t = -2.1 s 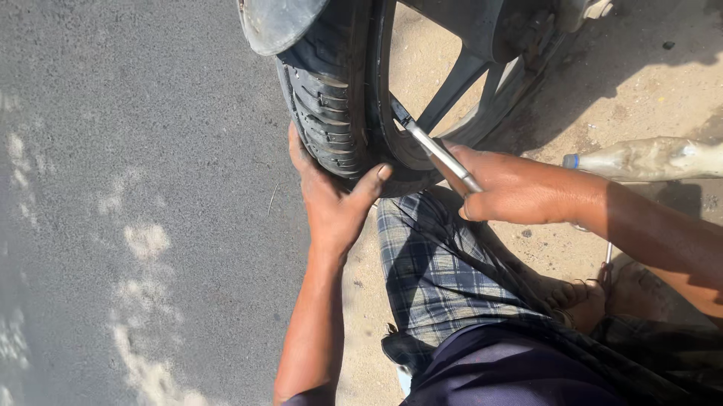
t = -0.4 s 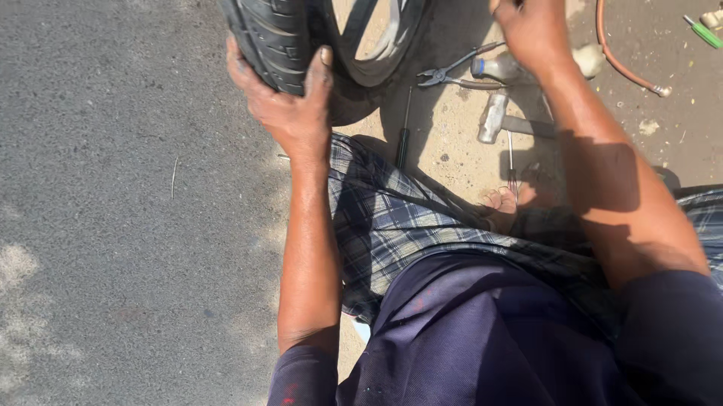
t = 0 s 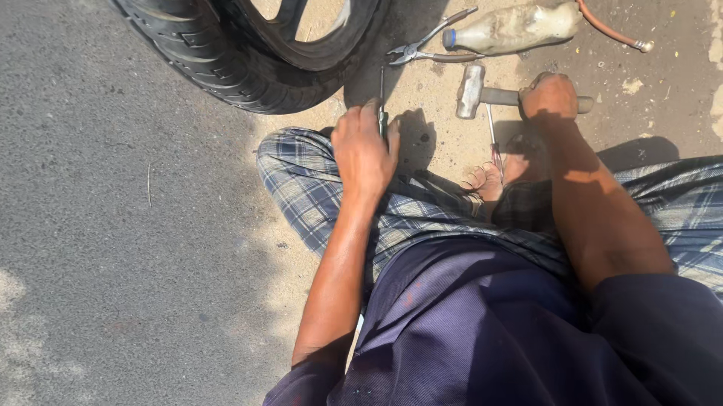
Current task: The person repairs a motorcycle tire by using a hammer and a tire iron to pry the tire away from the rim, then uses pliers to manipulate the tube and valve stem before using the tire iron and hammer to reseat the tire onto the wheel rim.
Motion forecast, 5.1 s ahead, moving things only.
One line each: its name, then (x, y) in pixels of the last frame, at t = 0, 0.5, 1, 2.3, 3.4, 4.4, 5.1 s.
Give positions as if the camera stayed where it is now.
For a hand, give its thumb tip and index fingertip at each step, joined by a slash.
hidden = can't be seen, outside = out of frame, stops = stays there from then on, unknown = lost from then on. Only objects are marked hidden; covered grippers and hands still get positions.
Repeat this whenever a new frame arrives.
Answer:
wooden-handled hammer: (508, 98) (509, 94) (509, 94) (494, 57) (472, 27) (334, 288) (380, 307)
red-tipped tire iron: (494, 142) (494, 142) (479, 145) outside outside (19, 392) outside
dark green-handled screwdriver: (382, 111) (388, 110) (389, 108) outside stops
left hand: (388, 130)/(364, 109) (387, 125)/(378, 123) (416, 138)/(407, 125) (269, 215)/(243, 166) (255, 186)/(231, 179) (218, 184)/(189, 165) (276, 211)/(244, 201)
right hand: (525, 91)/(533, 91) (480, 135)/(503, 130) (491, 142)/(501, 138) (482, 46)/(496, 35) (462, 74)/(468, 28) (287, 348)/(195, 344) (354, 347)/(288, 341)

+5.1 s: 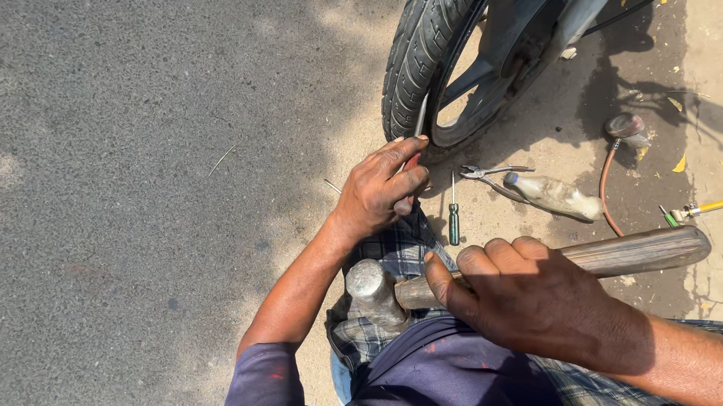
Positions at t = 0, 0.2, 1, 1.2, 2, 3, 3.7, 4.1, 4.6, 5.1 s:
wooden-handled hammer: (497, 274) (513, 262) (476, 299) (525, 188) (520, 327) (486, 279) (444, 214) (522, 287) (503, 343) (466, 326)
red-tipped tire iron: (415, 152) (425, 145) (409, 134) (412, 134) (417, 181) (419, 160) (430, 153) (417, 152) (408, 147) (413, 151)
left hand: (424, 195)/(422, 173) (431, 187)/(433, 161) (406, 160)/(417, 151) (408, 170)/(418, 153) (440, 183)/(436, 157) (411, 128)/(422, 118) (461, 151)/(436, 141) (448, 156)/(424, 143) stops
right hand: (471, 293)/(429, 261) (481, 285)/(441, 245) (443, 284)/(399, 262) (476, 206)/(446, 166) (495, 349)/(492, 293) (457, 279)/(484, 228) (414, 205)/(423, 205) (493, 296)/(460, 273) (471, 352)/(442, 320) (460, 310)/(436, 285)

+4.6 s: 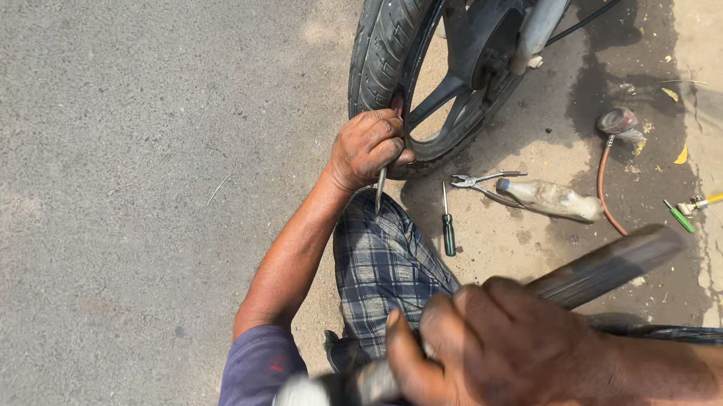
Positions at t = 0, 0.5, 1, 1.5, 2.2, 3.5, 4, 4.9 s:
wooden-handled hammer: (474, 333) (451, 323) (459, 294) (457, 309) (480, 296) (468, 296) (448, 322) (493, 344)
red-tipped tire iron: (387, 156) (394, 159) (396, 163) (389, 166) (382, 180) (370, 174) (365, 167) (400, 209)
motorcycle wheel with black tire: (441, 73) (441, 73) (441, 73) (441, 73) (441, 73) (456, 94) (451, 95) (450, 100)
left hand: (418, 158)/(397, 147) (423, 161)/(402, 151) (420, 171)/(400, 159) (419, 166)/(402, 156) (414, 193)/(398, 178) (408, 160)/(383, 156) (408, 154)/(384, 154) (428, 220)/(408, 204)
right hand: (447, 344)/(414, 313) (444, 307)/(418, 284) (441, 286)/(426, 267) (435, 295)/(419, 272) (446, 319)/(427, 287) (427, 301)/(426, 274) (404, 347)/(404, 314) (481, 365)/(475, 316)

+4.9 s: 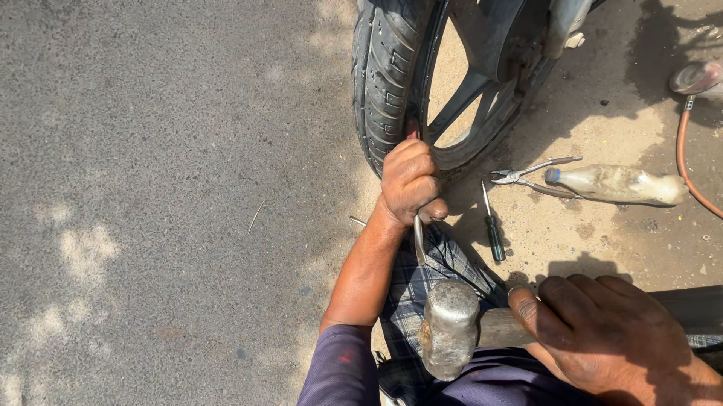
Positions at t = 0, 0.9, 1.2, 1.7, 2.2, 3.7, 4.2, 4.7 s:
wooden-handled hammer: (542, 323) (520, 321) (527, 317) (521, 248) (520, 216) (502, 295) (500, 287) (507, 284)
red-tipped tire iron: (416, 197) (423, 197) (424, 200) (404, 173) (397, 168) (365, 190) (372, 193) (396, 214)
left hand: (445, 209)/(426, 187) (466, 222)/(429, 189) (467, 239)/(428, 201) (448, 200)/(409, 173) (420, 148)/(421, 141) (396, 138)/(393, 156) (383, 150)/(393, 164) (415, 199)/(415, 195)
right hand: (531, 343)/(518, 294) (495, 354)/(473, 312) (501, 348)/(484, 310) (504, 268)/(482, 243) (479, 235)/(466, 205) (469, 315)/(458, 283) (453, 308)/(443, 277) (472, 293)/(463, 270)

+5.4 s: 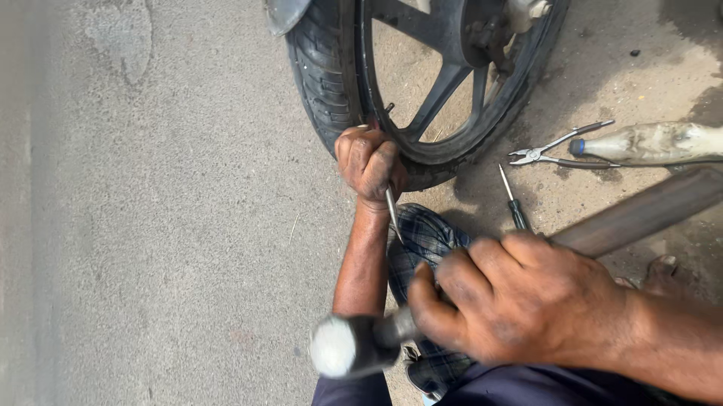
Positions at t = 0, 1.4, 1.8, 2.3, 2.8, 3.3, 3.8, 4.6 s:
wooden-handled hammer: (497, 282) (547, 215) (548, 215) (507, 283) (535, 241) (639, 221) (620, 207) (620, 207)
red-tipped tire iron: (386, 186) (371, 169) (372, 168) (375, 170) (375, 170) (406, 260) (506, 243) (481, 197)
metal pliers: (554, 152) (554, 152) (554, 152) (554, 152) (554, 152) (554, 152) (554, 152) (526, 167)
motorcycle wheel with black tire: (418, 77) (431, 56) (430, 50) (432, 50) (431, 47) (407, 113) stops
left hand: (402, 139)/(392, 150) (370, 127)/(378, 137) (373, 125)/(381, 139) (381, 115)/(385, 134) (383, 112)/(386, 135) (429, 229)/(427, 227) (504, 253)/(517, 243) (476, 209)/(467, 187)
right hand: (443, 289)/(437, 265) (463, 209)/(454, 188) (453, 214)/(451, 196) (441, 270)/(441, 252) (537, 226)/(518, 206) (628, 223)/(627, 213) (546, 189)/(563, 183) (518, 190)/(521, 166)

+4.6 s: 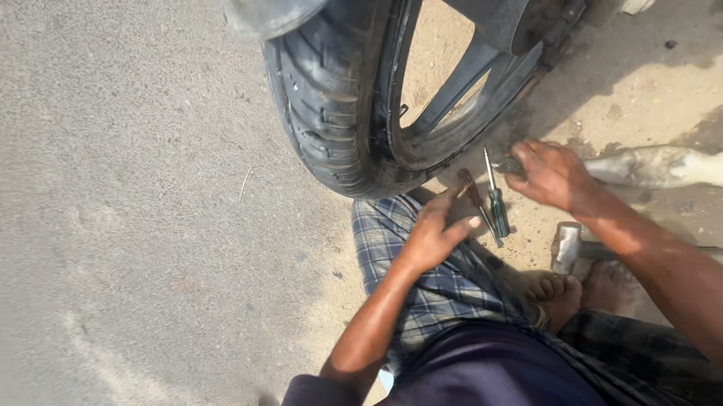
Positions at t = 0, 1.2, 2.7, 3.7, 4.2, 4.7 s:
metal pliers: (525, 168) (467, 149) (492, 142) (473, 136) (484, 135) (486, 151)
left hand: (474, 221)/(463, 186) (444, 132)/(473, 116) (446, 123)/(475, 113) (423, 108)/(438, 120) (444, 130)/(468, 129) (475, 140)/(496, 151)
right hand: (507, 186)/(514, 157) (472, 189)/(472, 146) (506, 179)/(496, 179) (473, 165)/(464, 157) (521, 170)/(512, 175) (506, 187)/(482, 203)

